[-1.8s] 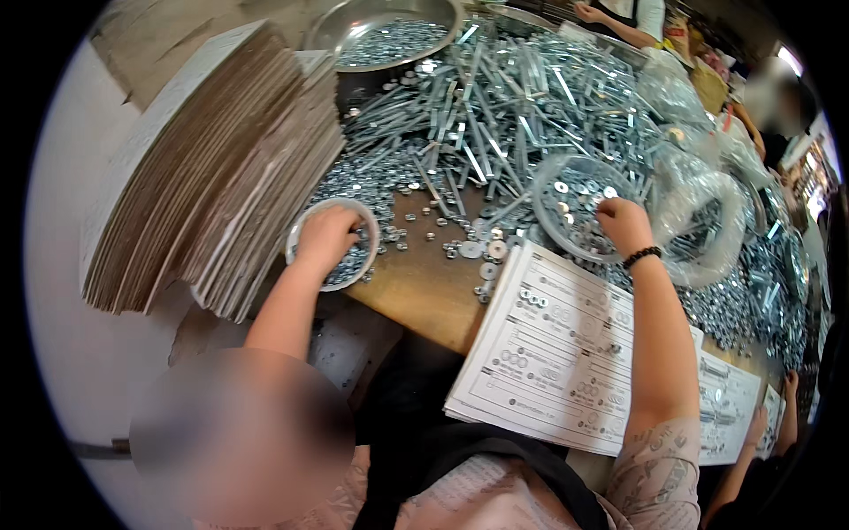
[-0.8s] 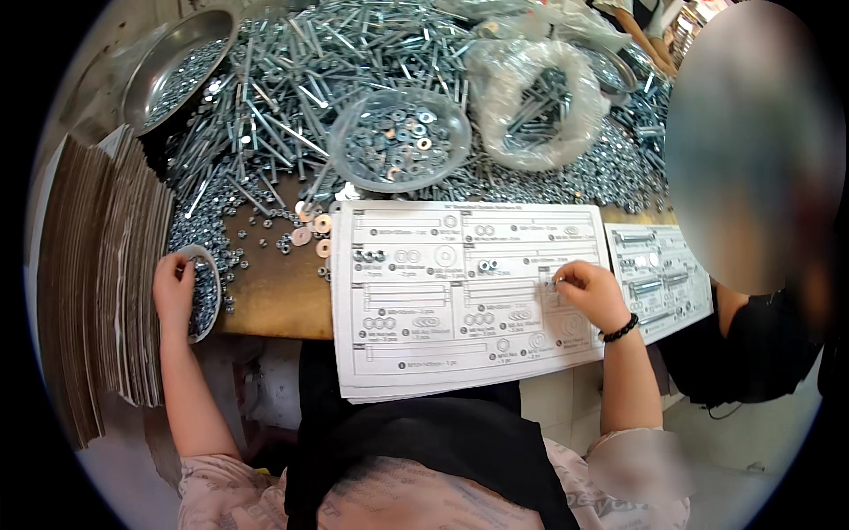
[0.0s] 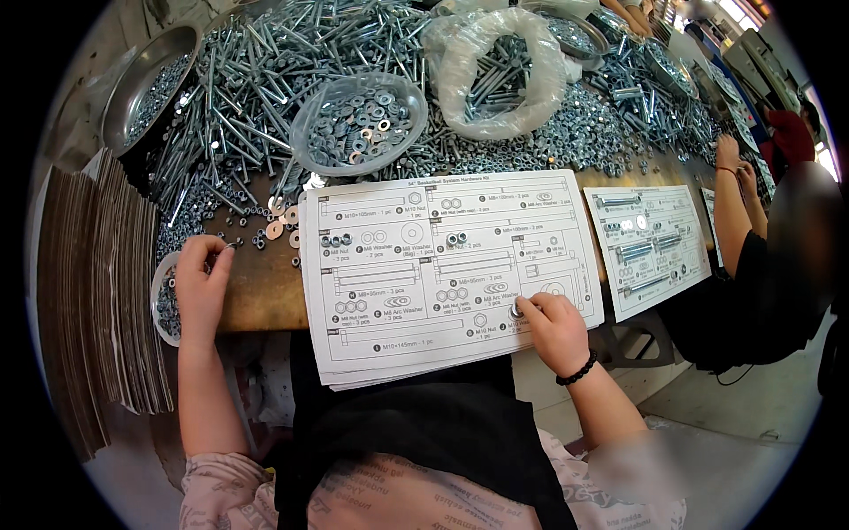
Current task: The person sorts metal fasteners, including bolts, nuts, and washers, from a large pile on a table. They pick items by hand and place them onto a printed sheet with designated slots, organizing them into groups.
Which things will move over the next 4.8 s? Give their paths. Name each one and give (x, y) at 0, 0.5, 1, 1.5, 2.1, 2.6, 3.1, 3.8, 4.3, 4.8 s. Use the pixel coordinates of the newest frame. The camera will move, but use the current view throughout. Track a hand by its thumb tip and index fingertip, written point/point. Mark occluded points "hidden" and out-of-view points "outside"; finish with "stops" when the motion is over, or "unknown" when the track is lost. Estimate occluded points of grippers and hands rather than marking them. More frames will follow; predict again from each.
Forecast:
pair of small washers: (231, 244) (300, 239) (374, 235) stops
extra-long hex bolt: hidden hidden hidden hidden hidden hidden hidden hidden (372, 308) (401, 332)
left hand: (226, 253)/(219, 253) (375, 246)/(367, 236) (361, 252)/(370, 240) (325, 243)/(327, 226) (329, 221)/(328, 213) (396, 250)/(410, 238) (304, 218)/(305, 202) (159, 220)/(159, 220) (335, 331)/(326, 324) (358, 350)/(360, 334)
right hand: (533, 316)/(523, 299) (521, 280)/(503, 268) (411, 245)/(393, 237) (422, 240)/(401, 227) (515, 214)/(506, 203) (510, 224)/(504, 215) (515, 222)/(508, 213) (503, 100)/(491, 94) (505, 98)/(488, 84) (491, 90)/(487, 86)

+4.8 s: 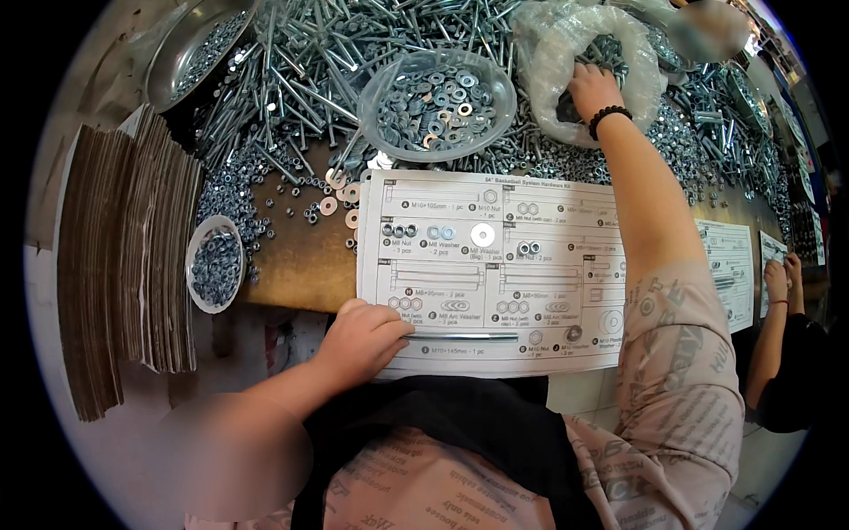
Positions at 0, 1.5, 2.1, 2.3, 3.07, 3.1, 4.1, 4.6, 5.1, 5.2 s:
pair of long bolts: hidden hidden hidden hidden hidden hidden hidden (353, 102) (442, 276) (442, 276)
long steel bolt: hidden hidden hidden hidden hidden hidden (366, 42) (543, 160) (473, 261) (454, 264)
left hand: (403, 345)/(408, 331) (393, 200)/(391, 184) (374, 186)/(370, 169) (324, 109)/(321, 88) (331, 11)/(330, 4) (329, 5)/outside (337, 37)/(334, 38) (343, 126)/(354, 106) (411, 281)/(412, 262) (403, 282)/(406, 260)
right hand: (577, 88)/(573, 83) (476, 190)/(472, 179) (498, 169)/(498, 165) (468, 94)/(471, 91) (401, 60)/(402, 50) (398, 60)/(399, 51) (382, 51)/(385, 51) (533, 161)/(544, 143) (493, 266)/(497, 257) (476, 280)/(479, 269)

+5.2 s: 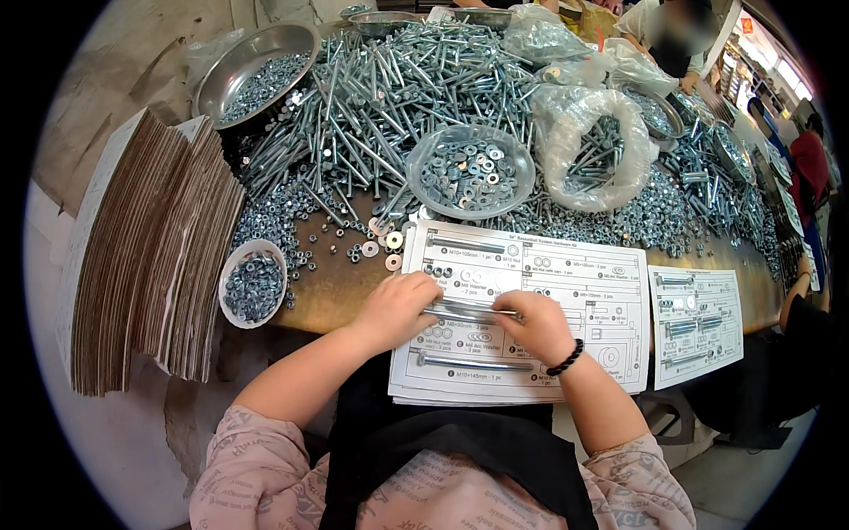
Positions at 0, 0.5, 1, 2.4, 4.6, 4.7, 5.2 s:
pair of long bolts: hidden hidden hidden (396, 88) (550, 323) stops
long steel bolt: hidden hidden hidden (538, 139) (554, 315) stops
left hand: (433, 320)/(437, 301) (441, 320)/(448, 302) (426, 276)/(428, 245) (379, 101)/(381, 96) (527, 327)/(535, 310) stops
right hand: (496, 319)/(499, 310) (494, 330)/(497, 305) (493, 246)/(493, 228) (553, 142)/(552, 139) (583, 324)/(586, 321) (579, 325)/(582, 318) (571, 237)/(571, 234)

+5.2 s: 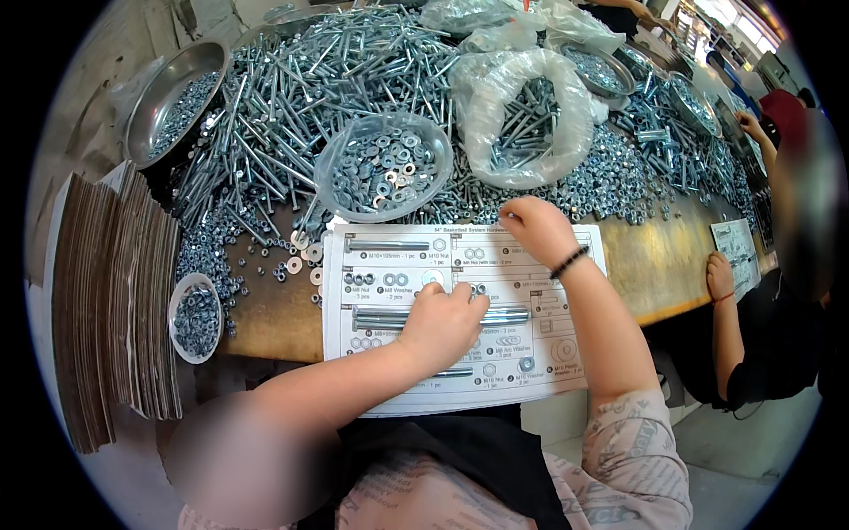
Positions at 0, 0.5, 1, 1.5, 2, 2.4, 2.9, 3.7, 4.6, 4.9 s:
small hex nut: hidden hidden hidden hidden hidden (558, 208) (570, 297) hidden hidden hidden
left hand: (473, 328)/(476, 308) (470, 327)/(473, 310) (471, 337)/(474, 311) (360, 311)/(358, 294) (317, 298)/(314, 287) (298, 298)/(292, 275) (344, 327)/(327, 281) (297, 284)/(271, 256) (202, 303)/(193, 291) (200, 301)/(194, 293)
right hand: (508, 220)/(508, 216) (498, 194)/(496, 190) (546, 301)/(546, 294) (553, 253)/(552, 247) (518, 219)/(518, 212) (551, 221)/(549, 215) (572, 301)/(573, 295) (588, 280)/(588, 270) (577, 263)/(575, 257) (593, 262)/(592, 256)

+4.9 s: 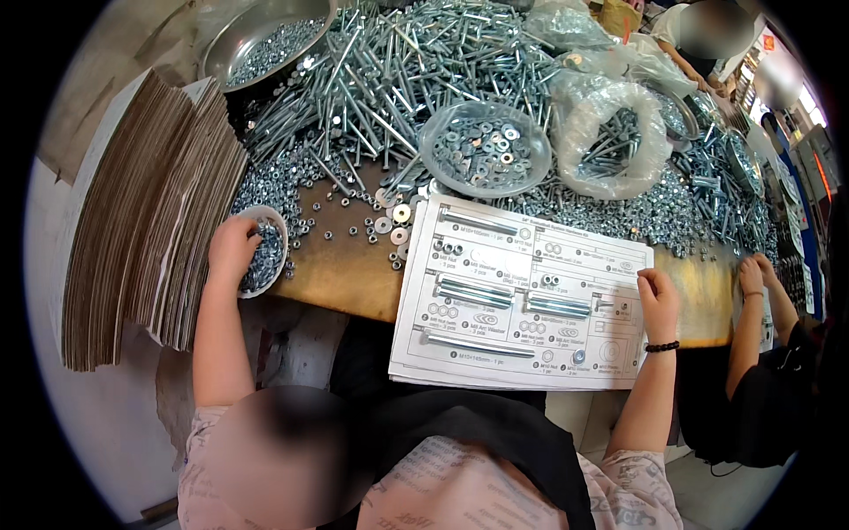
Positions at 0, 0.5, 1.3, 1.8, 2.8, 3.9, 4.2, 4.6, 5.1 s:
printed hardware kit sheet: (529, 294) (526, 293) (544, 300) (539, 297) (541, 299) (545, 303) (539, 299) (614, 323) (671, 338)
large hex nut: hidden hidden hidden hidden (670, 259) (534, 239) stops
large hex nut: hidden hidden hidden (672, 252) (667, 260) (565, 356) stops
left hand: (258, 234)/(254, 225) (424, 212)/(422, 197) (420, 225)/(424, 204) (421, 229)/(425, 209) (425, 231)/(430, 211) (433, 229)/(438, 209) (431, 226)/(435, 208) (508, 246)/(507, 227) (608, 280)/(602, 253)
right hand: (641, 281)/(641, 275) (642, 340)/(645, 331) (648, 335)/(642, 329) (669, 260)/(676, 251) (665, 261)/(670, 256) (564, 362)/(569, 349) (650, 356)/(671, 342) (658, 385)/(654, 368) (661, 385)/(659, 369)

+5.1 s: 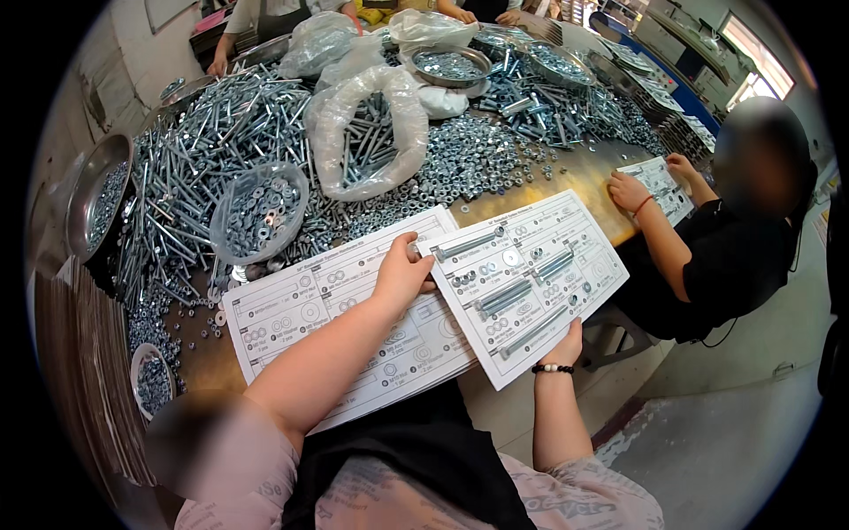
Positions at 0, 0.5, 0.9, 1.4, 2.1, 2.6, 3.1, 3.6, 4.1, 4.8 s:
printed hardware kit sheet: (525, 280) (564, 253) (562, 242) stops
short small bolt: hidden hidden hidden hidden hidden hidden hidden (353, 295) (421, 279) (424, 292)
small hex nut: hidden hidden hidden hidden hidden hidden hidden (348, 236) (434, 261) (446, 279)
left hand: (430, 262)/(417, 239) (359, 303)/(356, 268) (336, 340)/(331, 300) (341, 339)/(337, 296) (327, 298)/(327, 272) (338, 217)/(337, 213) (339, 207)/(339, 202) (355, 303)/(352, 297) (421, 293)/(413, 287) (422, 297)/(415, 292)
right hand: (575, 316)/(564, 302) (602, 285)/(590, 273) (616, 289)/(610, 283) (367, 220)/(360, 210) (345, 219)/(342, 215) (352, 233)/(360, 229) (368, 231)/(365, 227) (358, 239)/(354, 235) (438, 268)/(435, 261) (450, 285)/(446, 274)

